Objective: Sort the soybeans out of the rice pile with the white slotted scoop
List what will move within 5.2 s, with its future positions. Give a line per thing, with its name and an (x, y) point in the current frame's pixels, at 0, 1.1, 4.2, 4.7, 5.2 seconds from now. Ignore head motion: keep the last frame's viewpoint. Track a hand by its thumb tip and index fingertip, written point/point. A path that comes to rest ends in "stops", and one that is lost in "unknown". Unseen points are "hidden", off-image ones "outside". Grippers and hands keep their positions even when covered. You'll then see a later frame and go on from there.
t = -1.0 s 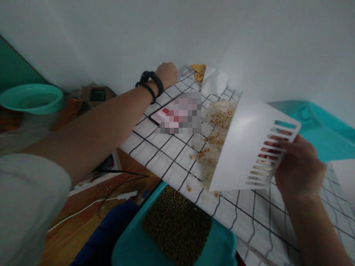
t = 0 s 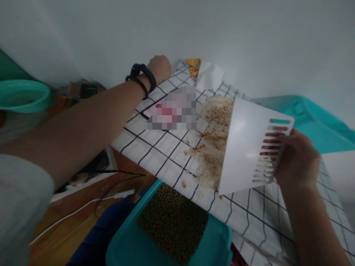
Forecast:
white slotted scoop: (253, 145) (262, 154) (252, 146) (265, 123) (228, 182)
right hand: (278, 140)/(278, 133) (281, 140)/(279, 134) (279, 154)/(276, 162) (294, 135)/(283, 145) (272, 175)/(267, 189)

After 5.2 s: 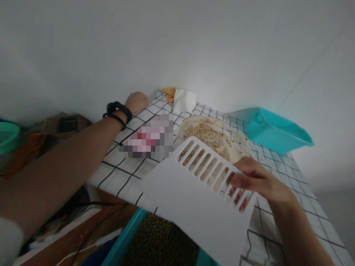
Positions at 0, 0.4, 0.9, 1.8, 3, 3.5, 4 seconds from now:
white slotted scoop: (201, 198) (201, 198) (200, 195) (205, 185) (195, 194) (200, 185) (226, 154)
right hand: (232, 184)/(235, 196) (220, 190)/(228, 199) (220, 189)/(225, 201) (219, 178)/(225, 185) (213, 187)/(229, 192) (214, 176)/(224, 183) (238, 150)/(245, 158)

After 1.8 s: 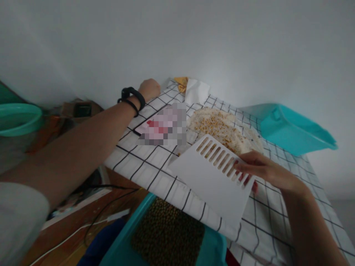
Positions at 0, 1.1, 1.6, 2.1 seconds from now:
white slotted scoop: (214, 178) (205, 186) (210, 178) (237, 150)
right hand: (230, 172)/(235, 180) (224, 180)/(240, 187) (226, 169)/(235, 178) (252, 146)/(258, 155)

